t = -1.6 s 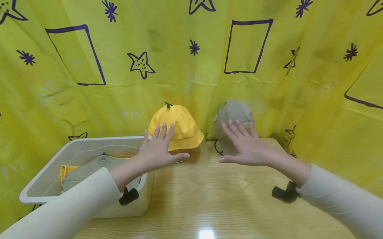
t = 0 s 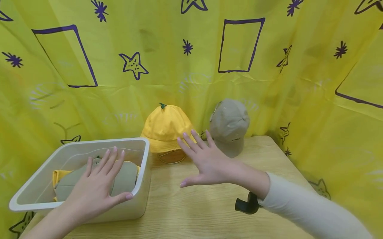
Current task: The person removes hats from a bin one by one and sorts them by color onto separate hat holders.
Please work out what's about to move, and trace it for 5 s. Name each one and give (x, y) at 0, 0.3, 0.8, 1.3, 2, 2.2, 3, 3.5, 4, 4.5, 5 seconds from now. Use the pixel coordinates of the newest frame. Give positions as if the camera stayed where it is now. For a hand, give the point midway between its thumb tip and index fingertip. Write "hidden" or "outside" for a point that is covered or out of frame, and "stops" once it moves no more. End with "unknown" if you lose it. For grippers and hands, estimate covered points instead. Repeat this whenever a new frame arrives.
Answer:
white plastic bin: (83, 181) (83, 181) (83, 181) (83, 181) (85, 181) (87, 181) (98, 179) (106, 179) (113, 179) (123, 177) (133, 177)
left hand: (131, 175) (117, 183) (95, 191) (68, 192) (48, 197) (43, 196) (56, 193) (60, 196) (70, 196) (81, 196) (93, 196)
right hand: (181, 161) (172, 165) (146, 181) (130, 194) (120, 199) (119, 198) (127, 196) (136, 197) (146, 196) (157, 196) (169, 195)

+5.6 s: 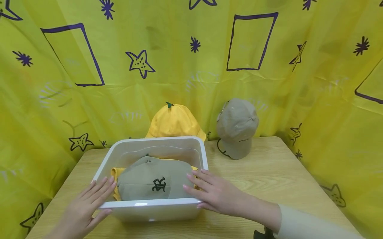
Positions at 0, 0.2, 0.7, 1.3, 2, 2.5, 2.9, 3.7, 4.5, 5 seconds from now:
white plastic bin: (151, 178) (156, 178) (167, 177) (174, 176) (187, 175) (195, 177) (202, 176) (215, 175) stops
left hand: (116, 198) (122, 197) (133, 197) (140, 194) (155, 193) (166, 194) (175, 193) (192, 192) (195, 159) (201, 154)
right hand: (191, 198) (197, 197) (208, 197) (212, 195) (225, 193) (236, 193) (243, 192) (256, 188) stops

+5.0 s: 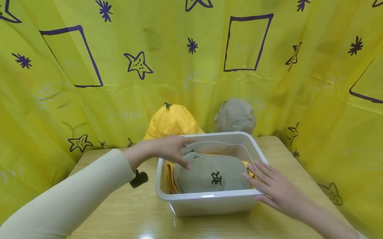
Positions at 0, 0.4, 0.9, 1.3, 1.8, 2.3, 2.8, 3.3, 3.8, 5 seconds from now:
khaki baseball cap with letter R: (211, 173) (211, 173) (210, 174) (211, 173) (212, 172) (215, 163) (215, 156) (219, 162) (221, 159) (231, 106)
left hand: (198, 154) (199, 162) (197, 173) (196, 172) (197, 165) (198, 148) (195, 136) (196, 133) (197, 128) (229, 134)

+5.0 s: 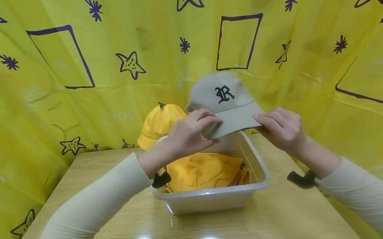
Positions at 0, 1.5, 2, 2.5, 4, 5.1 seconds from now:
khaki baseball cap with letter R: (224, 104) (230, 86) (230, 105) (230, 112) (229, 116) (229, 116)
left hand: (223, 131) (221, 104) (223, 123) (233, 131) (208, 143) (210, 154)
right hand: (258, 121) (253, 102) (256, 117) (254, 130) (246, 165) (244, 181)

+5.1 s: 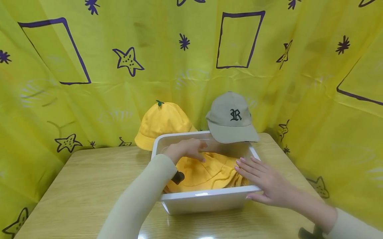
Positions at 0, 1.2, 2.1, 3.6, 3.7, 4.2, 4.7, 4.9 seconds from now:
yellow bucket hat: (203, 171) (204, 170) (203, 167) (195, 143) (196, 142) (193, 136) (196, 132) (196, 133)
left hand: (210, 154) (201, 161) (203, 154) (204, 124) (204, 122) (205, 115) (204, 110) (202, 110)

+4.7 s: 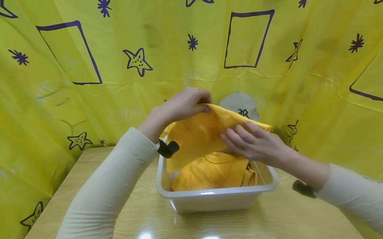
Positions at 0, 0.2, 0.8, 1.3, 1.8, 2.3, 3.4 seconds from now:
yellow bucket hat: (206, 131) (207, 132) (204, 145) (210, 144) (216, 120) (219, 99) (189, 68)
left hand: (213, 110) (211, 109) (208, 117) (199, 116) (177, 123) (189, 136) (148, 96)
right hand: (233, 139) (235, 138) (236, 141) (245, 118) (258, 89) (264, 69) (254, 63)

